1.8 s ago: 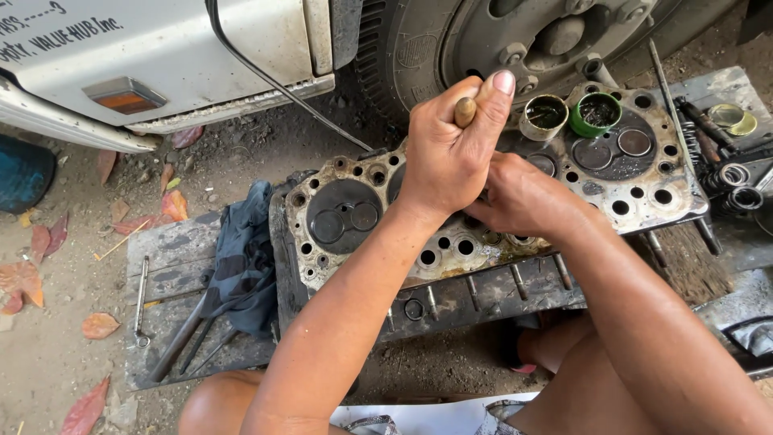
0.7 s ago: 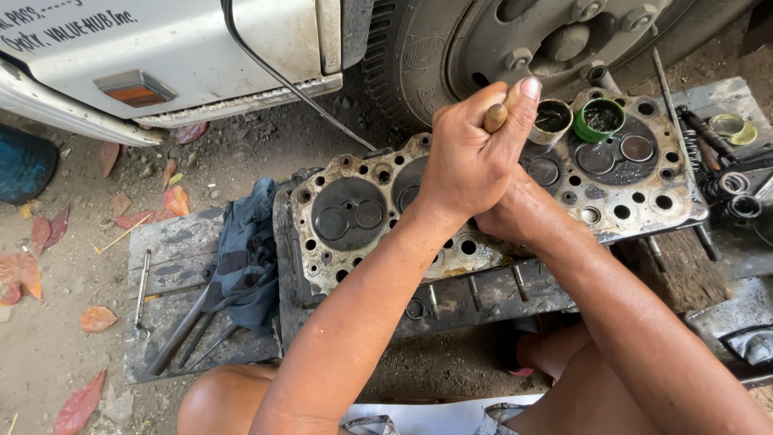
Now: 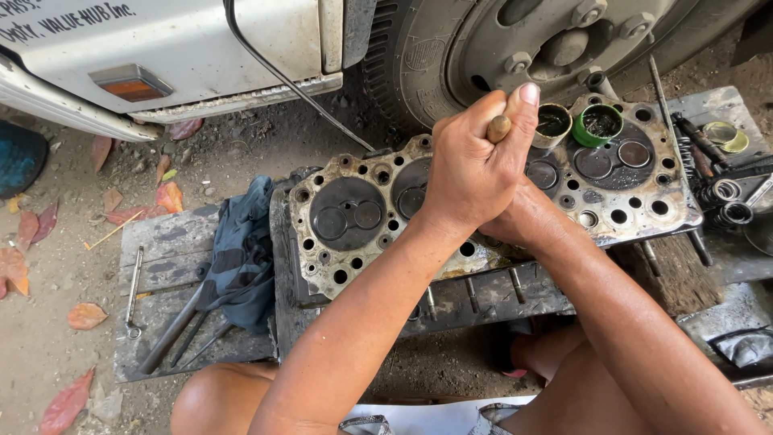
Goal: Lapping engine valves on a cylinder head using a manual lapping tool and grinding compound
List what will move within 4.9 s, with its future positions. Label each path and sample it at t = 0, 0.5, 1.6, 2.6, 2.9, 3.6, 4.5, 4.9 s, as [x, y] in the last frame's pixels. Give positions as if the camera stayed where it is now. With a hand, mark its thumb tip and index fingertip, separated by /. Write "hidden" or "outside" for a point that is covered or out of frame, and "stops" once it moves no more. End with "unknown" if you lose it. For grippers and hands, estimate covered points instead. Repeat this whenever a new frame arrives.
wooden-handled valve lapping stick: [498, 130] [472, 133] [492, 130] [488, 87] [466, 124] [462, 121] [464, 122] [496, 139]
left hand: [528, 97]/[502, 154] [514, 94]/[490, 162] [527, 101]/[488, 158] [469, 88]/[451, 7] [454, 59]/outside [428, 46]/outside [422, 53]/outside [442, 73]/outside
right hand: [452, 203]/[445, 196] [537, 137]/[532, 132] [458, 217]/[456, 205] [544, 22]/outside [490, 61]/[452, 2] [495, 72]/[443, 28] [497, 88]/[450, 43] [523, 72]/[470, 49]

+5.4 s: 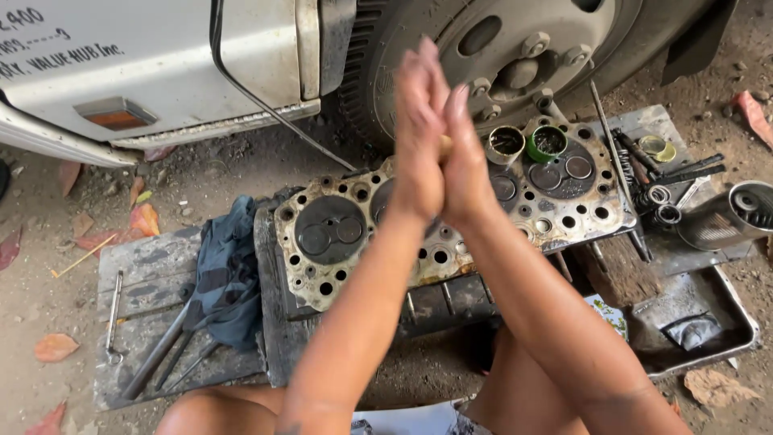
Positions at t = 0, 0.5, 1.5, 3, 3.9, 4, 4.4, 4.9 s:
wooden-handled valve lapping stick: [444, 147] [437, 143] [457, 145] [430, 141] [469, 149] [423, 140] [436, 146] [464, 147]
left hand: [449, 167]/[461, 87] [412, 130]/[411, 52] [413, 114]/[427, 43] [455, 177]/[477, 92] [456, 155]/[479, 78] [388, 86]/[400, 28] [458, 179]/[475, 90] [446, 145]/[452, 73]
right hand: [463, 94]/[426, 63] [479, 54]/[452, 9] [470, 74]/[438, 39] [454, 92]/[419, 58] [495, 65]/[465, 32] [455, 106]/[417, 71] [467, 98]/[421, 68] [471, 85]/[434, 50]

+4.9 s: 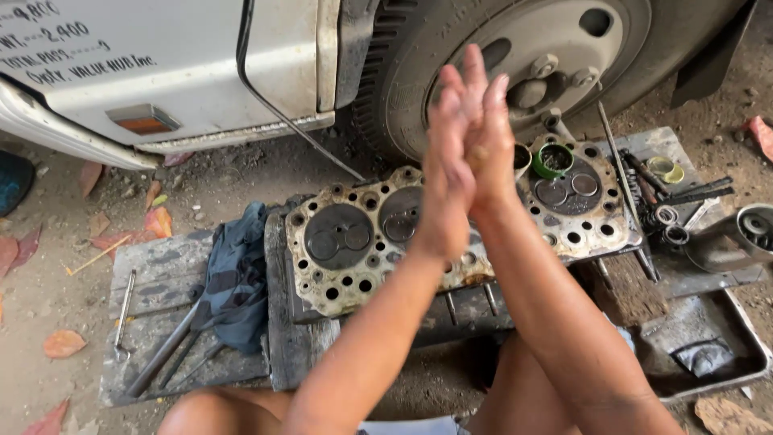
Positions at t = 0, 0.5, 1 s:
wooden-handled valve lapping stick: [476, 160] [455, 158] [475, 160]
left hand: [458, 158]/[466, 90] [415, 108]/[435, 48] [445, 168]/[473, 117]
right hand: [484, 101]/[448, 67] [479, 109]/[430, 82] [495, 85]/[464, 50]

